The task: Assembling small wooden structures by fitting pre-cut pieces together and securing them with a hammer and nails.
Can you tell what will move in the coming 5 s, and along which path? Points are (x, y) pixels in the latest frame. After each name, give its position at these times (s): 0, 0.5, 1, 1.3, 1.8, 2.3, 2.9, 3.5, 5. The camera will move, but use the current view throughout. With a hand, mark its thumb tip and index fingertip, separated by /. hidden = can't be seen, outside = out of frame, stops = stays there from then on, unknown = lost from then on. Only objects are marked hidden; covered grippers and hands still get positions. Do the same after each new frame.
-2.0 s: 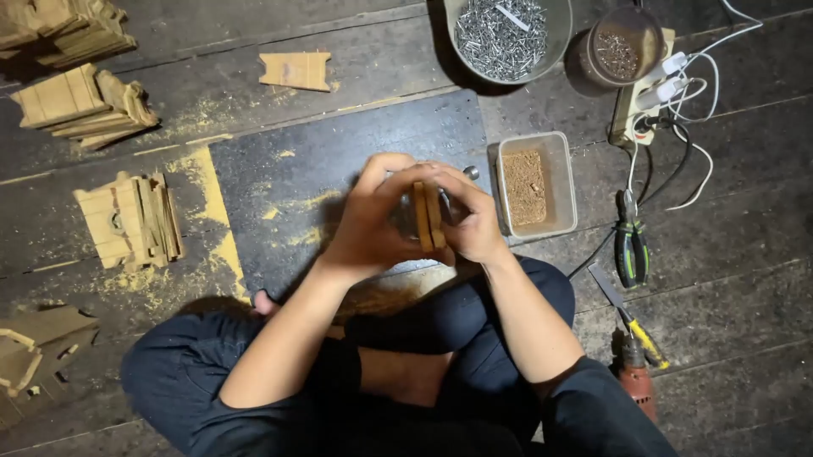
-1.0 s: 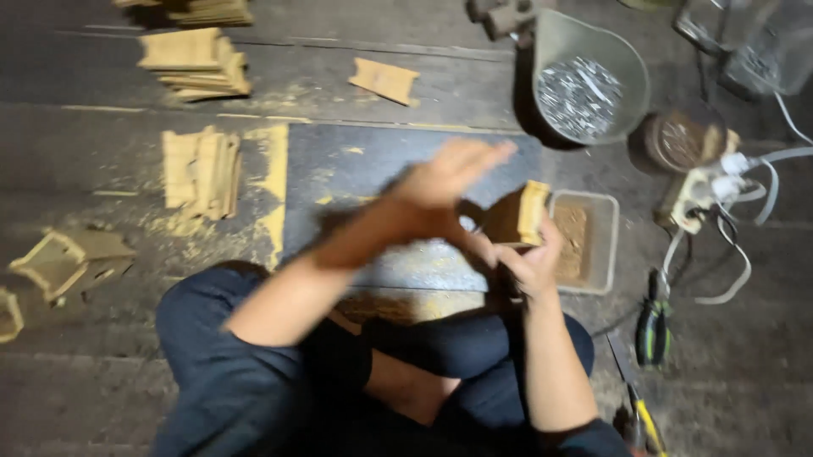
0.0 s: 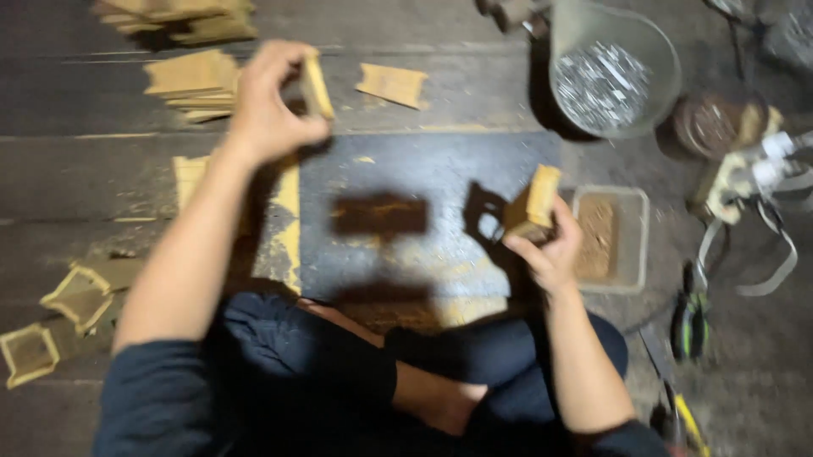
plain notched wooden panel: (535, 203) (550, 226) (592, 244) (577, 241) (439, 190) (449, 203) (449, 203) (394, 171) (182, 74)
plain notched wooden panel: (547, 198) (538, 223) (565, 234) (555, 233) (499, 196) (513, 195) (518, 202) (527, 188) (473, 188)
plain notched wooden panel: (315, 86) (545, 218) (552, 231) (541, 230) (411, 172) (504, 196) (509, 200) (518, 188) (464, 196)
left hand: (321, 116)/(316, 56) (522, 248)/(545, 179) (547, 262)/(574, 200) (529, 255)/(572, 198) (424, 191)/(406, 158) (509, 238)/(511, 170) (518, 253)/(517, 175) (386, 200)/(376, 167) (227, 201)/(176, 163)
right hand: (509, 238)/(539, 195) (502, 243)/(546, 194) (530, 227)/(560, 194) (518, 235)/(553, 193) (484, 239)/(507, 189) (489, 241)/(510, 185) (493, 239)/(519, 189) (503, 228)/(535, 185) (478, 217)/(490, 177)

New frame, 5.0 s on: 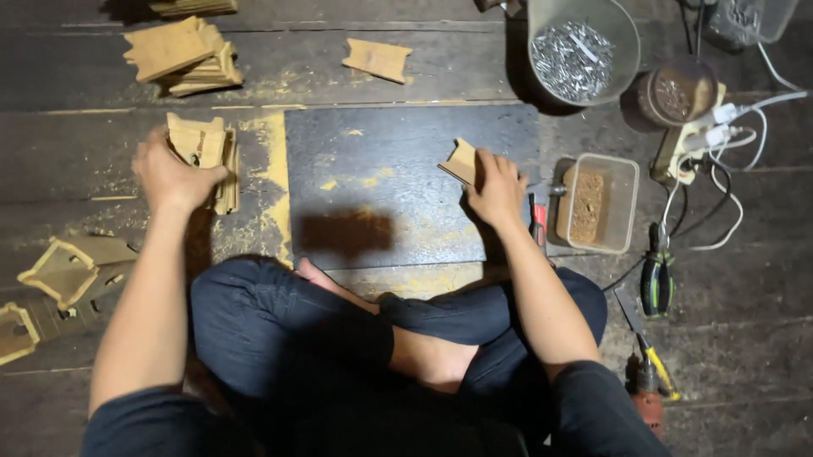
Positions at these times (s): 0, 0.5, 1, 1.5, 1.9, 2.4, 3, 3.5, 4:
plain notched wooden panel: (462, 163) (454, 137) (463, 198) (464, 231) (437, 227) (430, 232) (451, 236) hidden hidden
plain notched wooden panel: (453, 171) (446, 142) (468, 146) stops
grooved wooden panel with hole: (194, 143) (390, 165) (389, 170) (380, 169) (403, 203) (405, 205) (430, 221) (432, 222) (432, 213)
grooved wooden panel with hole: (197, 155) (377, 168) stops
left hand: (223, 175)/(170, 136) (383, 200)/(379, 145) (385, 199)/(375, 154) (387, 195)/(372, 159) (410, 230)/(401, 209) (416, 230)/(405, 211) (436, 248)/(436, 225) (431, 250)/(432, 226) (416, 230)/(403, 199)
right hand: (468, 190)/(478, 151) (464, 163)/(464, 110) (447, 205)/(483, 174) (476, 236)/(490, 223) (448, 239)/(459, 227) (447, 232)/(448, 235) (449, 240)/(458, 205) (452, 239)/(454, 224) (458, 231)/(464, 230)

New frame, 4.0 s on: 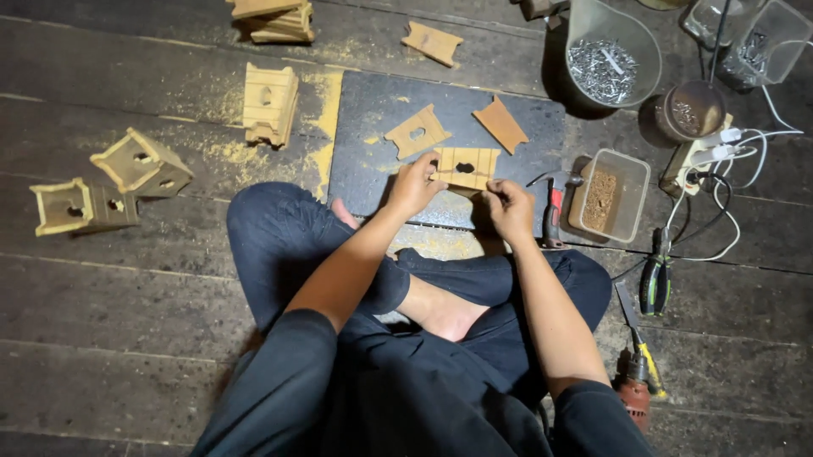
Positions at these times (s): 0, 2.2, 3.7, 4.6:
left hand: (446, 186)/(439, 156) outside (462, 205)/(470, 188) (474, 190)/(464, 190)
right hand: (484, 191)/(490, 190) (494, 196)/(492, 196) (496, 190)/(502, 193) (523, 189)/(528, 183)

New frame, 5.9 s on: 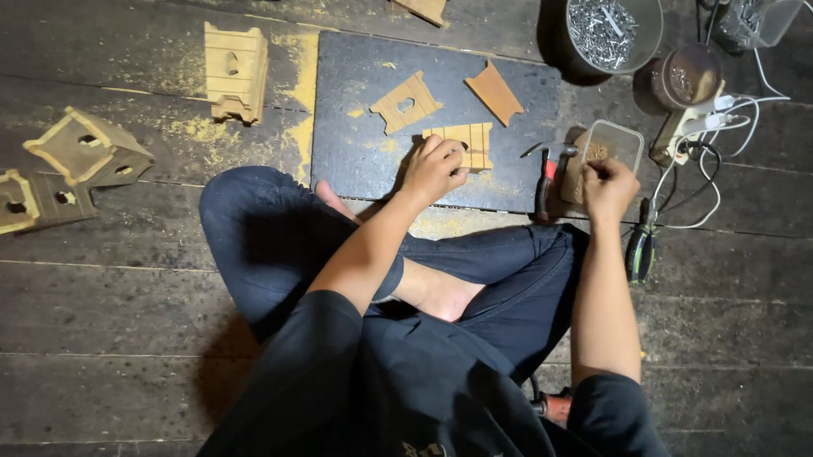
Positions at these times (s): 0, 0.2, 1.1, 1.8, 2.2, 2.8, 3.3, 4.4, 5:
red-handled claw hammer: (547, 175) (547, 175) (547, 175) (547, 175) (547, 175) (552, 172) (553, 164) (547, 167) (576, 163)
right hand: (587, 167)/(589, 163) (544, 162)/(546, 159) (483, 165)/(483, 165) (483, 165)/(484, 166) (483, 165)/(482, 169) (537, 176)/(547, 167) (539, 187)/(567, 153) (525, 183)/(542, 172) (566, 179)/(580, 164)

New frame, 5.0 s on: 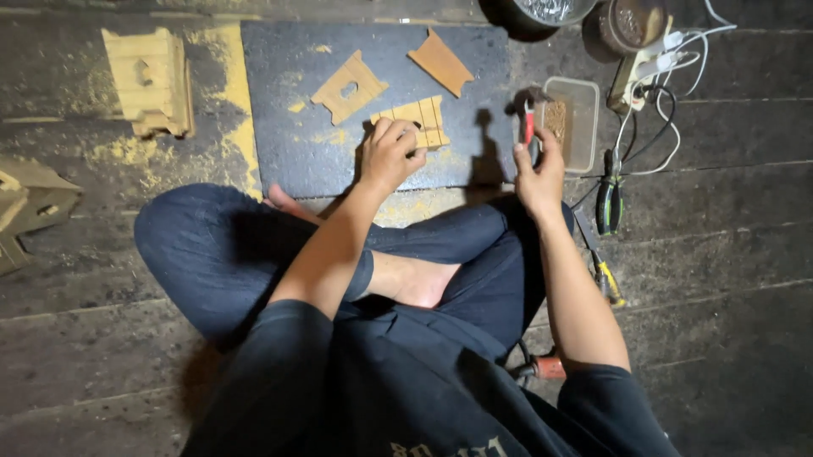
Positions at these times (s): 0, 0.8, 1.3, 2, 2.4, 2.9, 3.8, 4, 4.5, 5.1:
red-handled claw hammer: (528, 128) (450, 163) (453, 166) (463, 167) (457, 162) (486, 145) (477, 165) stops
left hand: (425, 145)/(409, 150) (423, 154)/(411, 149) (423, 157)/(417, 144) (424, 148)/(414, 143) (419, 153)/(414, 143) (415, 145)/(411, 145) (398, 147)/(394, 136) stops
right hand: (520, 147)/(532, 129) (457, 186)/(458, 160) (459, 188)/(460, 166) (468, 191)/(469, 172) (461, 181)/(462, 157) (487, 167)/(492, 147) (555, 144)/(556, 145) (552, 145)/(553, 143) (566, 106)/(564, 104) (521, 96)/(521, 97)

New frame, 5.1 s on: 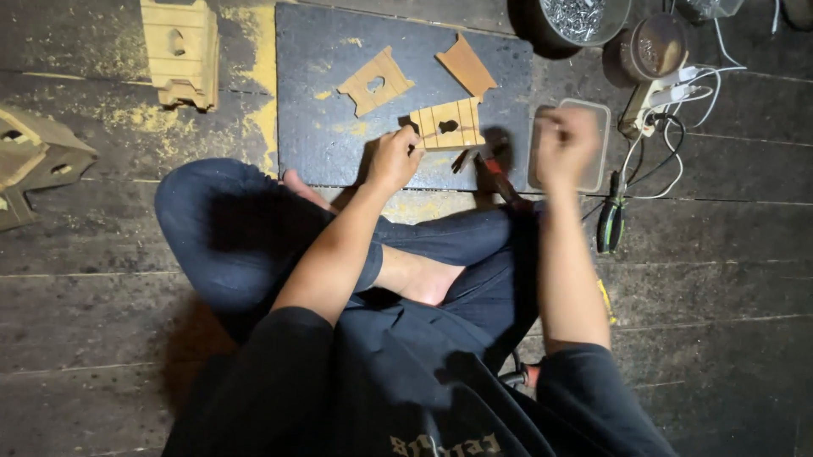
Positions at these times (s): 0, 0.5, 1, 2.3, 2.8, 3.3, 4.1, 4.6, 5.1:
red-handled claw hammer: (495, 171) (495, 171) (495, 171) (495, 171) (510, 155) (442, 159) (440, 170) (447, 173) (450, 178)
right hand: (546, 115)/(547, 116) (435, 146)/(438, 147) (435, 144)/(437, 145) (454, 167)/(459, 157) (506, 177)/(513, 156) (455, 180)/(447, 163) (453, 182)/(441, 187) (458, 182)/(450, 175) (456, 187)/(450, 179)

